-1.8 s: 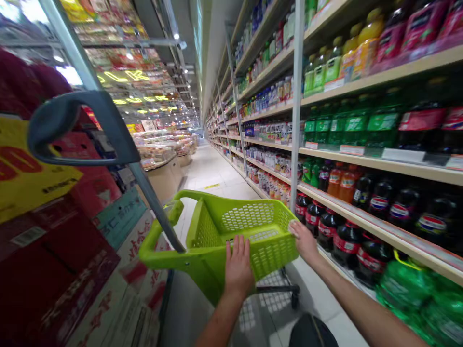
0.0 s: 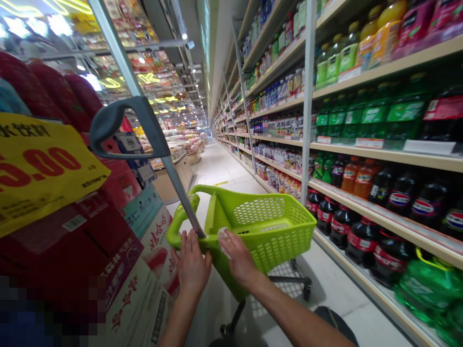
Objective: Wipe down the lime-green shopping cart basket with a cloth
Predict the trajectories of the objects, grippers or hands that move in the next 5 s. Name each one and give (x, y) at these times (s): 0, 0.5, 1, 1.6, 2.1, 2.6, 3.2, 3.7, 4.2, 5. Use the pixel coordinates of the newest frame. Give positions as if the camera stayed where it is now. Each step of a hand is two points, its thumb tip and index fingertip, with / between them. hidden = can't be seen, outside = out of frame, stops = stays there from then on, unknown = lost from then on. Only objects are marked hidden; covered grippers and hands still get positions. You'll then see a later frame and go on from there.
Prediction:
small white cloth: (223, 237) (172, 181) (177, 200) (180, 218) (191, 217) (218, 248) (242, 266) (255, 248) (269, 232) (291, 228)
left hand: (204, 250)/(195, 230) (183, 251)/(183, 231) (182, 240)/(180, 224) (180, 231)/(189, 217) (193, 255)/(195, 232) (191, 255)/(193, 232) (211, 253)/(211, 234) (230, 250)/(231, 230) (246, 252)/(245, 231) (258, 251)/(258, 231)
right hand: (234, 249)/(224, 238) (180, 203)/(166, 197) (181, 204)/(168, 192) (185, 220)/(167, 215) (195, 230)/(182, 228) (226, 269)/(217, 264) (240, 273)/(233, 268) (260, 258)/(249, 251) (277, 249)/(265, 240) (302, 244)/(289, 232)

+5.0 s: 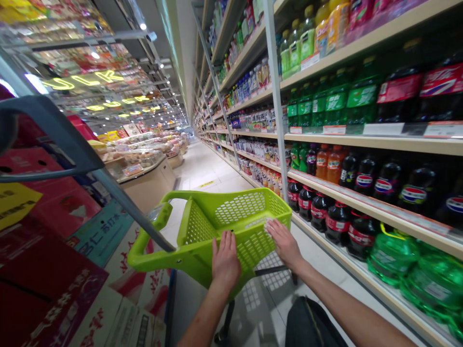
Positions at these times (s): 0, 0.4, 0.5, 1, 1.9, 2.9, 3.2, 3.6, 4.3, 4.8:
small white cloth: (268, 227) (274, 229) (278, 219) (290, 222) (280, 216) (280, 217) (256, 228) (266, 222) (247, 233) (212, 244)
left hand: (235, 259)/(235, 236) (238, 259)/(237, 236) (238, 260)/(236, 235) (238, 260)/(236, 237) (224, 263)/(222, 239) (228, 263)/(224, 238) (229, 263)/(224, 238) (229, 263)/(225, 238) (219, 265)/(216, 241) (192, 270)/(192, 248)
right hand: (279, 241)/(266, 231) (285, 238)/(272, 227) (288, 235)/(275, 224) (299, 231)/(288, 221) (283, 224)/(273, 214) (286, 222)/(275, 217) (267, 233)/(253, 228) (274, 230)/(261, 224) (258, 238)/(244, 232) (227, 250)/(211, 243)

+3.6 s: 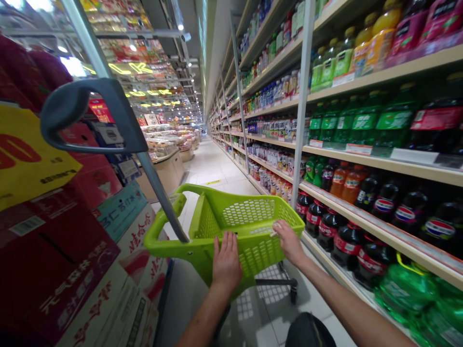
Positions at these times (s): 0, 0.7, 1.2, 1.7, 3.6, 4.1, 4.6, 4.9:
small white cloth: (277, 227) (258, 234) (225, 238) (200, 245) (244, 237) (271, 236) (298, 236) (304, 233)
lime-green shopping cart: (233, 236) (235, 237) (235, 237) (236, 237) (228, 243) (226, 251) (227, 251) (231, 242)
left hand: (238, 260)/(236, 235) (230, 260)/(229, 236) (205, 259)/(207, 238) (188, 260)/(192, 242) (225, 261)/(221, 246) (216, 274)/(212, 252) (222, 267)/(223, 246) (227, 264)/(232, 242)
right hand: (284, 236)/(272, 228) (269, 242)/(255, 233) (238, 247)/(223, 237) (212, 251)/(198, 240) (247, 246)/(239, 237) unknown

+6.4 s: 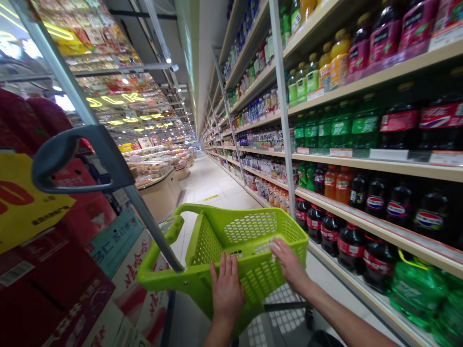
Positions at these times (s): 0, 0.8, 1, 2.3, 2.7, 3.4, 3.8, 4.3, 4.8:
small white cloth: (275, 248) (304, 235) (262, 251) (270, 246) (274, 243) (294, 234) (284, 239) (286, 240) (294, 236)
right hand: (288, 258)/(272, 245) (304, 248)/(291, 237) (274, 265)/(258, 253) (281, 258)/(263, 246) (288, 254)/(272, 243) (302, 243)/(290, 234) (293, 247)/(280, 237) (295, 248)/(283, 237) (298, 245)/(288, 235)

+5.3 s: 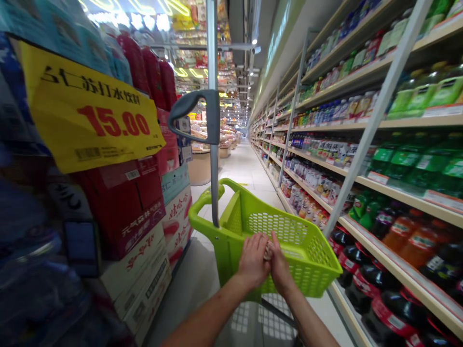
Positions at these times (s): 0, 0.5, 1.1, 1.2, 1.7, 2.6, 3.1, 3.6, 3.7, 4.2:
small white cloth: (268, 252) (230, 240) (226, 233) (228, 238) (236, 237) (262, 251) (249, 243) (249, 246) (260, 250) (263, 250)
left hand: (267, 260)/(267, 237) (228, 233)/(233, 229) (228, 229)/(232, 228) (227, 233)/(231, 229) (234, 235)/(237, 229) (251, 246)/(262, 238) (244, 245)/(249, 241) (246, 248)/(250, 237) (254, 253)/(258, 241) (258, 255)/(261, 242)
right hand: (269, 243)/(270, 229) (278, 260)/(275, 250) (276, 261)/(271, 251) (275, 261)/(271, 251) (275, 262)/(270, 252) stops

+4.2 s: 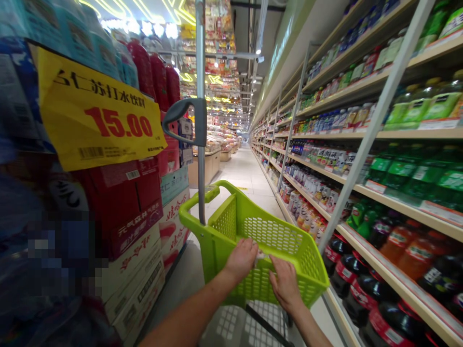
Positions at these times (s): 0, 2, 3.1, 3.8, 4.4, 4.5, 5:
small white cloth: (259, 255) hidden (320, 269) (269, 257) (234, 227) (236, 215) (230, 268)
lime-green shopping cart: (253, 252) hidden (258, 246) (267, 257) (264, 285) (266, 286) (277, 302)

